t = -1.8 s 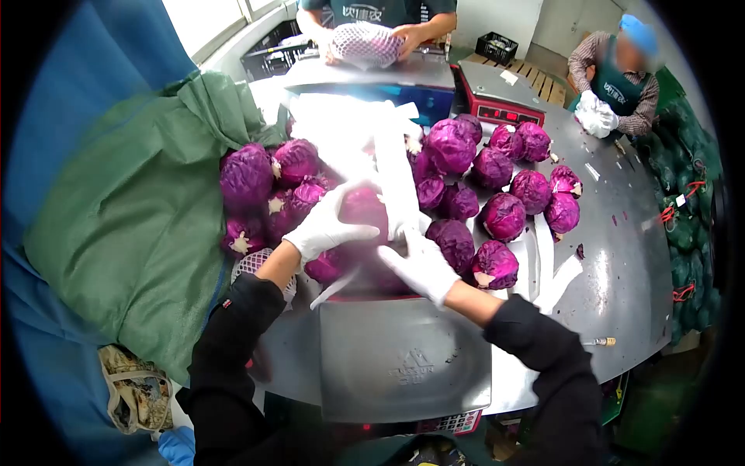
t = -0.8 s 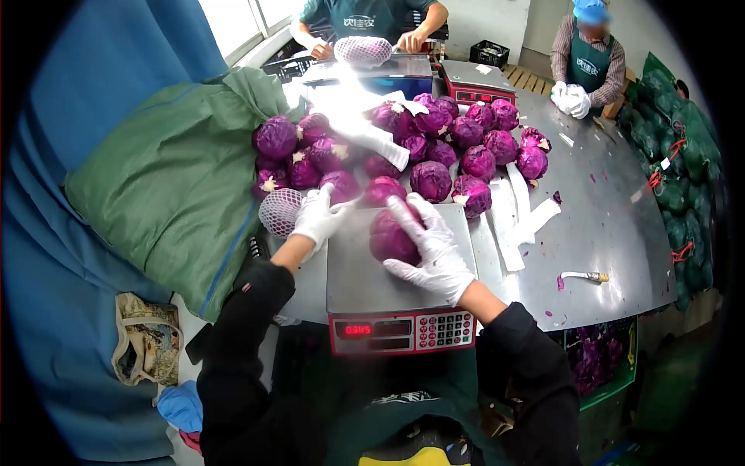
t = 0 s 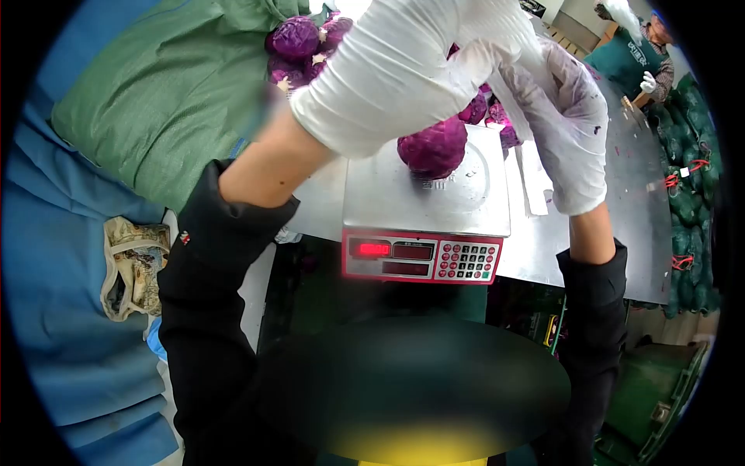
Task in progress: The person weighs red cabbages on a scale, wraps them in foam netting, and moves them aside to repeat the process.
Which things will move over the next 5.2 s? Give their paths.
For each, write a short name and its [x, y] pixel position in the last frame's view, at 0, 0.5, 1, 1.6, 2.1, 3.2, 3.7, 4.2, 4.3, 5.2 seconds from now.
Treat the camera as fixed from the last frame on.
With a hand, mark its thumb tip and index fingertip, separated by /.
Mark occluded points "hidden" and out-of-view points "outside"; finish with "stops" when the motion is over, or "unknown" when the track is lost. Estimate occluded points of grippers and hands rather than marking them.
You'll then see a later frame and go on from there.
red cabbage: [432, 146] [432, 146] [432, 146] [432, 146] [421, 151] [363, 1] [390, 13] stops
red cabbage: [471, 40] [471, 40] [471, 40] [471, 40] [471, 40] [471, 40] [468, 35] [495, 56] [490, 86] [467, 159]
white foam net sleeve: [501, 58] [496, 220] [542, 150] [426, 185] [420, 154] [362, 2] [389, 13] stops
white foam net sleeve: [410, 48] [410, 48] [410, 48] [410, 48] [410, 48] [410, 48] [410, 48] [407, 56] [405, 59] [564, 192]
left hand: [489, 37]/[526, 10] [484, 125]/[492, 101] [458, 104]/[492, 136] [383, 181]/[376, 173] [370, 116]/[392, 118] outside [392, 4]/outside [421, 72]/[440, 59] [417, 77]/[433, 70] [540, 15]/[549, 7]
right hand: [499, 78]/[513, 41] [502, 132]/[491, 120] [599, 156]/[564, 124] [475, 169]/[478, 149] [463, 120]/[451, 111] [471, 74]/[468, 70] [462, 31]/[485, 29] [508, 43]/[506, 42] [497, 77]/[502, 60] [577, 132]/[567, 101]

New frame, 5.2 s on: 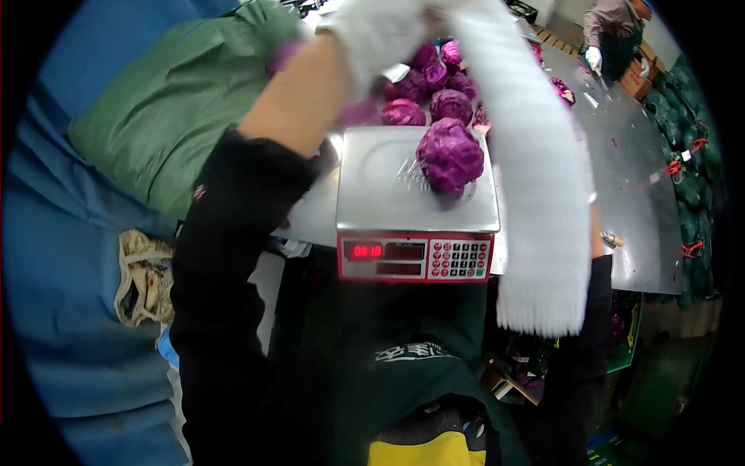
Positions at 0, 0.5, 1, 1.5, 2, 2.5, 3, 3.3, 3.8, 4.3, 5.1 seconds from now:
red cabbage: [451, 155] [451, 155] [451, 155] [451, 155] [444, 147] [407, 140] stops
small red cabbage: [461, 86] [461, 86] [461, 86] [461, 86] [465, 77] [458, 153] [467, 158] [470, 147] stops
white foam net sleeve: [538, 175] [629, 215] [315, 249] [399, 210] [418, 187] [398, 252] [382, 250] [395, 259] [381, 120] [460, 131] [412, 199]
left hand: [463, 5]/outside [518, 68]/[505, 67] [448, 165]/[451, 176] [430, 179]/[444, 108] [436, 173]/[443, 119] [411, 164]/[391, 111] [380, 142]/[353, 100] [405, 112]/[397, 93] [399, 153]/[412, 143] [354, 117]/[379, 121] [354, 189]/[346, 183]
right hand: [536, 111]/[525, 85] [559, 86]/[535, 71] [518, 164]/[498, 157] [483, 100]/[474, 77] [464, 87]/[461, 66] [460, 174]/[444, 129] [467, 155]/[480, 130] [432, 170]/[432, 131] [466, 151]/[455, 156] [496, 155]/[448, 135] [469, 188]/[493, 170]

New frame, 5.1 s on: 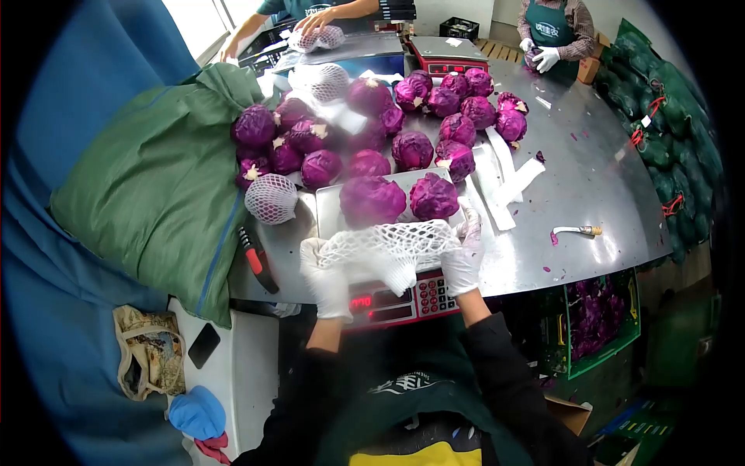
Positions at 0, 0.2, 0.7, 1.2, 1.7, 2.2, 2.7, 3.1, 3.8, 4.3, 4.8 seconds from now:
red cabbage: [372, 202] [372, 202] [382, 180] [390, 183] [404, 215] [371, 129] [401, 51] [437, 68] [439, 75] stops
small red cabbage: [434, 198] [434, 198] [437, 178] [431, 178] [458, 232] [427, 137] [438, 53] [464, 72] [471, 81] stops
red cabbage: [458, 130] [458, 130] [458, 130] [458, 130] [458, 130] [458, 130] [458, 130] [458, 130] [457, 132] [479, 115] [390, 200]
white foam net sleeve: [390, 248] [398, 219] [404, 196] [405, 210] [423, 233] [394, 142] [417, 54] [445, 69] [448, 76] stops
left hand: [335, 249]/[326, 245] [341, 211]/[324, 205] [353, 160]/[366, 157] [369, 203]/[383, 199] [394, 262]/[388, 189] [376, 152]/[358, 107] [402, 42]/[400, 39] [432, 63]/[424, 53] [424, 134]/[432, 116] [438, 138]/[443, 125] [278, 141]/[276, 130]
right hand: [441, 227]/[460, 205] [454, 190]/[477, 174] [448, 170]/[440, 165] [457, 217]/[444, 212] [456, 285]/[476, 211] [425, 175]/[439, 113] [432, 63]/[436, 42] [448, 82]/[451, 70] [447, 119]/[472, 119] [485, 106]/[487, 100] [387, 230]/[389, 169]

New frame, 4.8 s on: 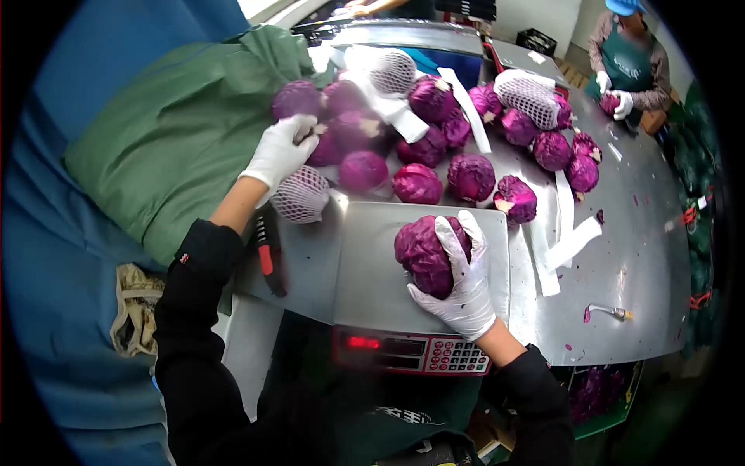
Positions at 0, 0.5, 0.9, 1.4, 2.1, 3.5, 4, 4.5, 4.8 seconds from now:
white foam net sleeve: [573, 242] [573, 242] [573, 242] [573, 242] [572, 241] [500, 411] [506, 275] [495, 320] [443, 304]
left hand: [314, 136]/[314, 121] [283, 148]/[279, 135] [294, 129]/[292, 121] [399, 106]/[395, 104] [375, 130]/[385, 104] [561, 294]/[556, 275] [468, 214]/[480, 206] [425, 332]/[463, 329] [390, 314]/[391, 293]
right hand: [419, 288]/[442, 222] [432, 273]/[472, 193] [450, 246]/[474, 191] [466, 245]/[482, 205] [537, 271]/[532, 249] [575, 279]/[569, 251] [558, 328]/[529, 306] [563, 308]/[527, 290] [488, 294]/[497, 272]

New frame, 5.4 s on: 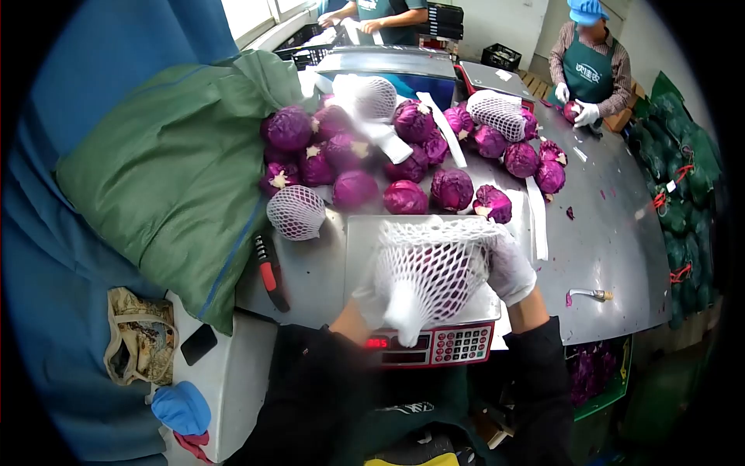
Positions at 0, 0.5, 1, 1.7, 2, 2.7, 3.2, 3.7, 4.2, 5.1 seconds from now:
red cabbage: [433, 274] [335, 122] [319, 92] [309, 95] stops
large red cabbage: [287, 129] [287, 129] [287, 129] [276, 139] [364, 170] [425, 242] [419, 240] [419, 240] [420, 245] [420, 253]
white foam net sleeve: [428, 270] [335, 119] [319, 92] [307, 94] stops
white foam net sleeve: [515, 222] [515, 222] [515, 222] [515, 222] [515, 222] [508, 237] [534, 253] [540, 312] [507, 267] [418, 249]
left hand: [393, 254]/[416, 251] [332, 122]/[342, 105] [318, 84]/[308, 84] [276, 127]/[260, 120] [344, 158]/[346, 141] [425, 224]/[426, 196] [541, 260]/[552, 238] [518, 282]/[512, 283] [429, 256]/[466, 275] [360, 205]/[398, 208]
right hand: [477, 227]/[460, 218] [448, 200]/[437, 199] [464, 205]/[454, 206] [461, 221]/[449, 221] [442, 225]/[446, 196] [517, 259]/[512, 250] [541, 261]/[539, 244] [552, 292]/[535, 276] [563, 276]/[529, 253] [456, 217]/[439, 205]

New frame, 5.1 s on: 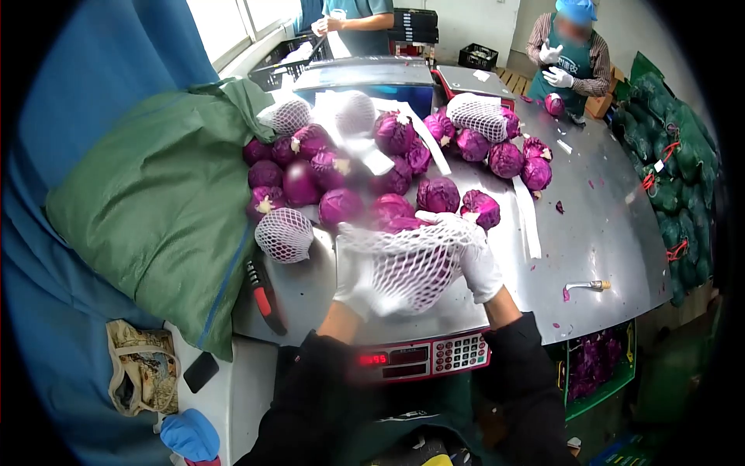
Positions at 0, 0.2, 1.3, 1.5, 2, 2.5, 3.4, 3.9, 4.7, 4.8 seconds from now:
large red cabbage: [410, 268] [418, 268] [258, 142] [256, 146] [266, 151] stops
red cabbage: [504, 160] [504, 160] [504, 160] [504, 160] [503, 162] [489, 201] [448, 274] [412, 332] stops
white foam net sleeve: [407, 263] [415, 265] [259, 142] [256, 147] [266, 153] stops
white foam net sleeve: [527, 217] [527, 217] [527, 217] [527, 217] [527, 217] [527, 217] [541, 202] [537, 300] [466, 305] [454, 286]
left hand: [346, 225]/[384, 225] [370, 260]/[397, 250] [240, 134]/[248, 136] [247, 144]/[242, 151] [256, 172]/[253, 185] [374, 189]/[364, 160] [452, 285]/[453, 222] [520, 219]/[520, 209] [423, 305]/[451, 303] [373, 290]/[404, 277]
right hand: [442, 229]/[424, 219] [424, 206]/[399, 201] [522, 205]/[516, 203] [539, 170]/[555, 168] [492, 175]/[508, 142] [488, 209]/[490, 181] [546, 233]/[537, 216] [536, 252]/[519, 223] [554, 260]/[511, 238] [538, 274]/[493, 255]

